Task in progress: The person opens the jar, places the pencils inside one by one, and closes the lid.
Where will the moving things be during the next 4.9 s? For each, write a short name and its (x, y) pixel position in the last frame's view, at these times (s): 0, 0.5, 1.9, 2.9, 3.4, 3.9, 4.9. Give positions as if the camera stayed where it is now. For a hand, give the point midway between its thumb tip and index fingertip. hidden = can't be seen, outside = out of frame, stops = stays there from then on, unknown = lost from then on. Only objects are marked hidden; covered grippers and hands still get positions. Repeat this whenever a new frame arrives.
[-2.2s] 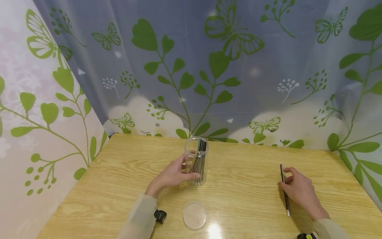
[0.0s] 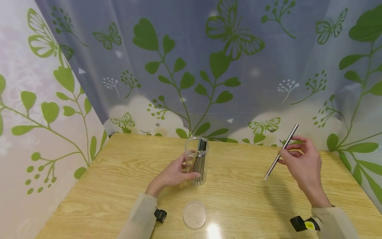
black and white striped pencil: (282, 152) (280, 142) (255, 124) (233, 125) (221, 128) (214, 135) (199, 154)
right hand: (280, 143) (279, 136) (259, 120) (238, 122) (227, 124) (224, 124) (208, 140)

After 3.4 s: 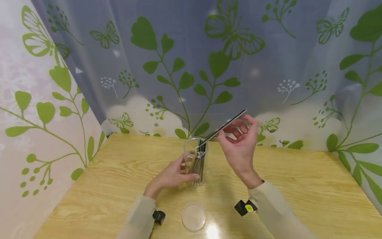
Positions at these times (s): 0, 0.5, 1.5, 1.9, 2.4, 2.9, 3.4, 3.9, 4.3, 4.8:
black and white striped pencil: (221, 129) (214, 136) (199, 156) (196, 162) hidden hidden hidden hidden hidden hidden
right hand: (227, 124) (224, 124) (207, 141) (202, 145) (202, 148) (202, 150) (202, 151) (212, 153) (217, 162) (218, 178)

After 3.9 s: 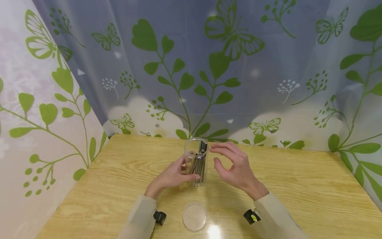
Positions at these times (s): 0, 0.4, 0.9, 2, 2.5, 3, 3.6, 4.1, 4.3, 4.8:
round translucent plastic lid: (195, 217) (195, 217) (195, 217) (195, 217) (194, 217) (196, 216) (198, 215) (204, 215) (206, 215) (210, 209)
right hand: (212, 153) (217, 162) (218, 178) (202, 212) (197, 218) (200, 219) (201, 217) (205, 216) (207, 216) (211, 211)

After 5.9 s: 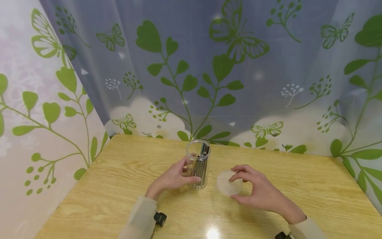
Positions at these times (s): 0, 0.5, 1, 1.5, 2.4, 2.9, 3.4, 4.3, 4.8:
round translucent plastic lid: (229, 183) (231, 165) (224, 151) (211, 147) (198, 148) stops
right hand: (229, 185) (231, 169) (225, 156) (213, 151) (200, 151) (202, 153) (201, 152) (204, 149) (204, 150)

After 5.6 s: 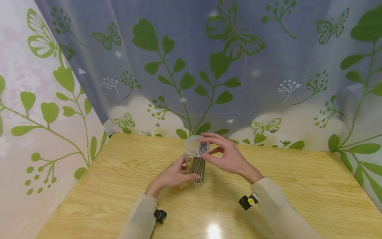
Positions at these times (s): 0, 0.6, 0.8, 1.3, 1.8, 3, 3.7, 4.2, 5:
right hand: (200, 148) (195, 148) stops

